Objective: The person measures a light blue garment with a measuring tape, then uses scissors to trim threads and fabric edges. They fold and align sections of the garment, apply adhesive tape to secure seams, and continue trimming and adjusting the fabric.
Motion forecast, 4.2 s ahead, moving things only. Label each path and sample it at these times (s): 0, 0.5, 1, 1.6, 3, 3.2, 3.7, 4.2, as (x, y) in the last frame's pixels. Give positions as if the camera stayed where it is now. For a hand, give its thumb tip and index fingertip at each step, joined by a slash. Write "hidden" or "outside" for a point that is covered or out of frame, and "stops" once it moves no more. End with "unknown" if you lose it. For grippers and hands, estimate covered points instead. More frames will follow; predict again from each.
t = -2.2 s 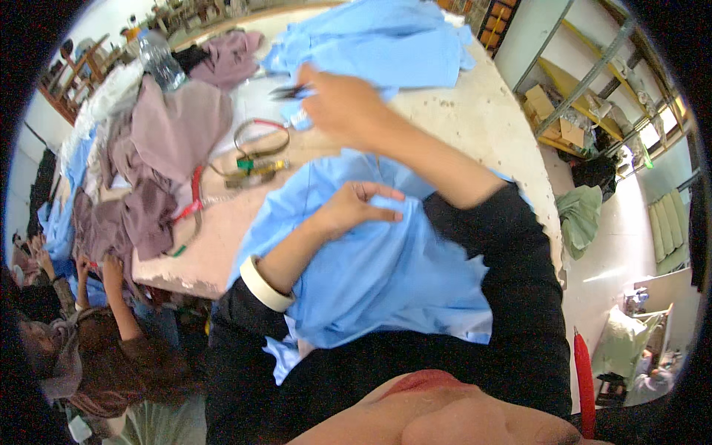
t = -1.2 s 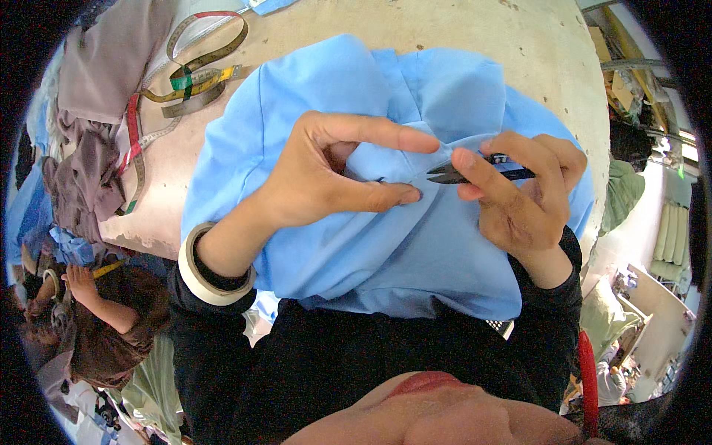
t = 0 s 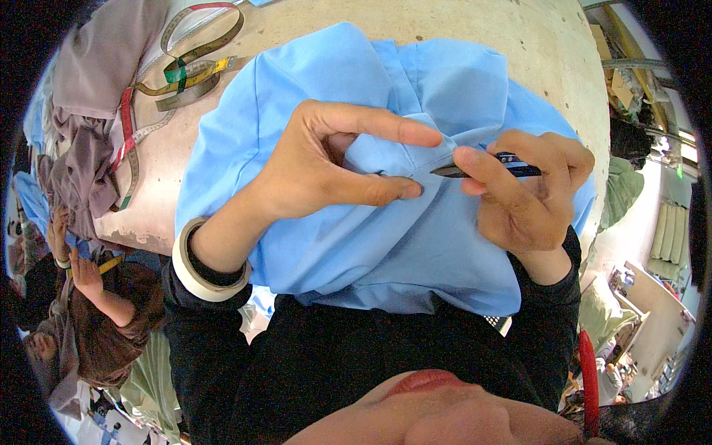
light blue long-sleeved shirt: (384, 206) (394, 203) (395, 208) (395, 203) (390, 204) (391, 204) (395, 240) (379, 164)
blue-handled thread snips: (485, 167) (524, 180) (490, 220) (529, 204) (501, 169) (501, 162) (288, 161) (179, 121)
left hand: (398, 193)/(431, 141) (403, 192)/(428, 117) (408, 202)/(438, 135) (401, 174)/(427, 120) (405, 188)/(413, 114) (411, 175)/(416, 112) (292, 84)/(312, 83) (183, 96)/(173, 87)
right hand: (458, 177)/(456, 149) (476, 157)/(471, 143) (468, 177)/(468, 169) (465, 165)/(478, 146) (443, 154)/(442, 153) (450, 142)/(449, 124) (452, 177)/(441, 145) (469, 106)/(480, 81)

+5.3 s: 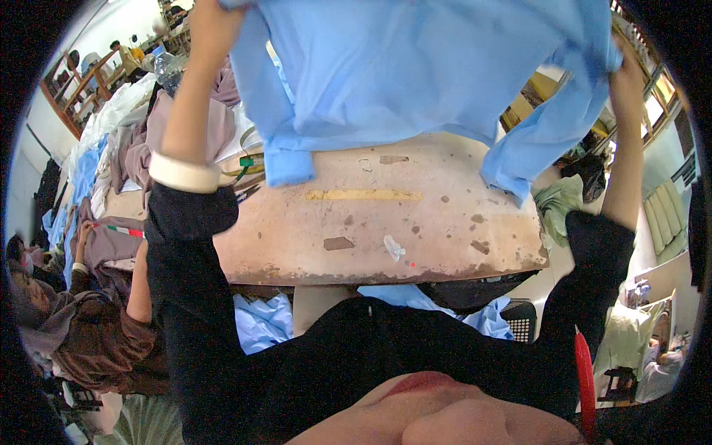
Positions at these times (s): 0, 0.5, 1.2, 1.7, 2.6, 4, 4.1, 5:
light blue long-sleeved shirt: (412, 67) (373, 176) (375, 210) (384, 219) (376, 217) (371, 224) (370, 223) (365, 197)
left hand: (238, 4)/outside (300, 235)/(280, 241) (291, 250)/(292, 237) (305, 261)/(302, 248) (319, 228)/(325, 231) (332, 269)/(332, 258) (332, 263)/(332, 254) (306, 275)/(294, 243)
right hand: (608, 46)/(602, 33) (416, 134)/(416, 132) (458, 123)/(446, 107) (349, 289)/(349, 272) (356, 248)/(341, 239) (351, 293)/(345, 281) (352, 293)/(345, 281) (354, 243)/(348, 231)

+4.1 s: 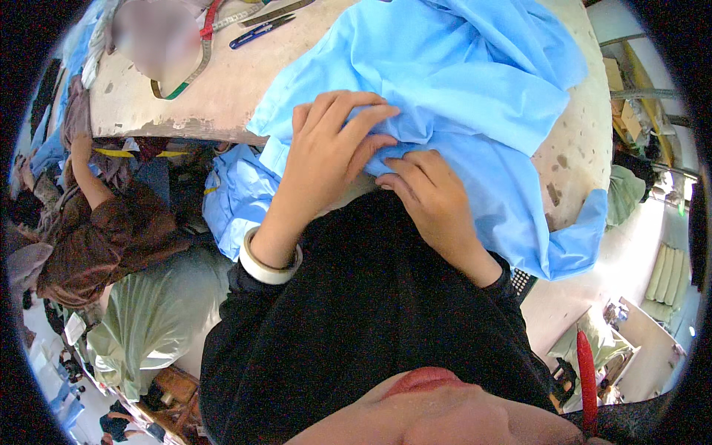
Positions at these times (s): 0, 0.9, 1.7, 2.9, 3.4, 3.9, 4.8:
light blue long-sleeved shirt: (451, 100) (458, 64) hidden outside outside hidden (372, 53)
left hand: (383, 136)/(386, 124) (340, 144)/(333, 96) unknown
right hand: (395, 182)/(392, 165) (423, 119)/(422, 100) unknown

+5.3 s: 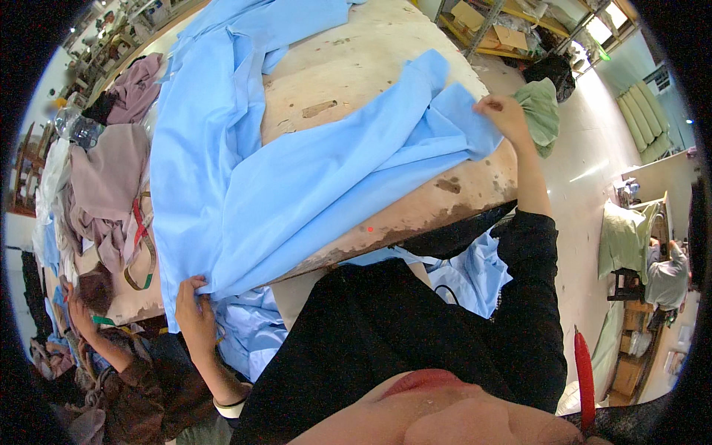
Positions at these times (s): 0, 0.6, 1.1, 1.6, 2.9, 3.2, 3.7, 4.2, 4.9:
light blue long-sleeved shirt: (250, 189) (249, 194) (250, 198) (244, 192) (261, 200) (263, 201) (284, 188) (267, 208) (285, 178)
left hand: (202, 297)/(200, 286) (196, 299)/(191, 285) (349, 189)/(348, 170) (332, 211)/(328, 185) (288, 270)/(287, 259) (279, 267)/(276, 253) (292, 156)/(287, 138) (216, 301)/(209, 285) (254, 264)/(227, 246)
right hand: (479, 108)/(481, 104) (542, 134)/(536, 126) (525, 103)/(512, 102) (513, 120)/(514, 101) (532, 132)/(525, 136) (541, 137)/(536, 127) (572, 115)/(561, 115) (492, 139)/(504, 118) (370, 216)/(358, 208)

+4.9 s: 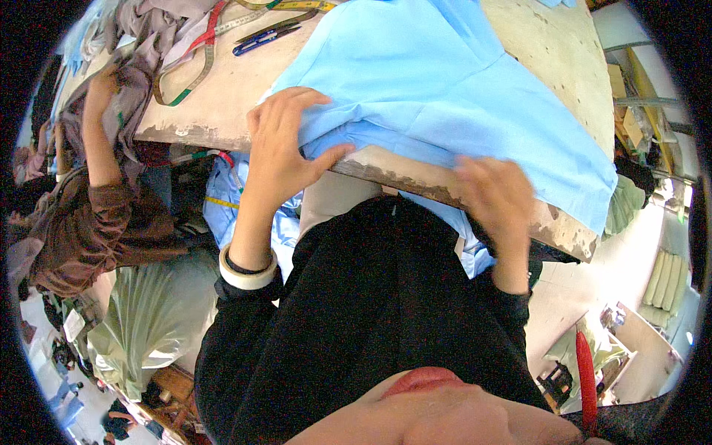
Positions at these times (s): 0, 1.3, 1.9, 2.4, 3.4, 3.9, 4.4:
light blue long-sleeved shirt: (439, 83) (421, 80) (433, 85) (431, 76) (431, 88) (429, 81) (438, 74)
left hand: (339, 142)/(325, 103) (323, 138)/(304, 113) (322, 137)/(318, 124) (394, 129)/(398, 116) (325, 139)/(317, 128) (324, 149)/(296, 114) (296, 114)/(308, 98)
right hand: (478, 177)/(476, 162) (414, 135)/(417, 120) (418, 133)/(416, 122) (421, 125)/(418, 115) (405, 155)/(412, 145) (406, 158)/(412, 141) (439, 142)/(445, 130)

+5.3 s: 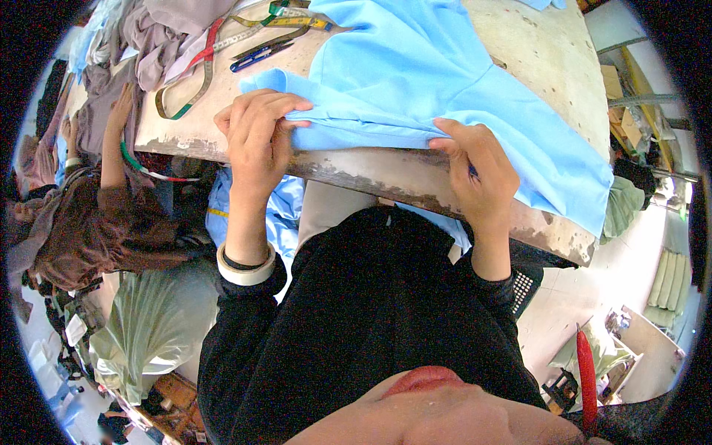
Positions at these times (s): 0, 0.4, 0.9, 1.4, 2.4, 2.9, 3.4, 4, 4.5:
light blue long-sleeved shirt: (434, 83) (428, 80) (434, 89) (441, 87) (434, 89) (434, 91) (426, 89) (425, 92) (422, 104)
left hand: (293, 114)/(304, 101) (284, 129)/(299, 114) (408, 156)/(412, 133) (404, 155)/(407, 139) (400, 157)/(401, 143) (323, 159)/(320, 136) (313, 153)/(322, 135) (297, 140)/(308, 126) (305, 179)/(317, 163)
right hand: (450, 141)/(442, 130) (452, 145)/(437, 128) (444, 145)/(439, 137) (439, 150)/(437, 142) (430, 161)/(429, 147) (440, 160)/(436, 148) (438, 166)/(438, 150) (438, 166)/(436, 152) (414, 188)/(415, 172)

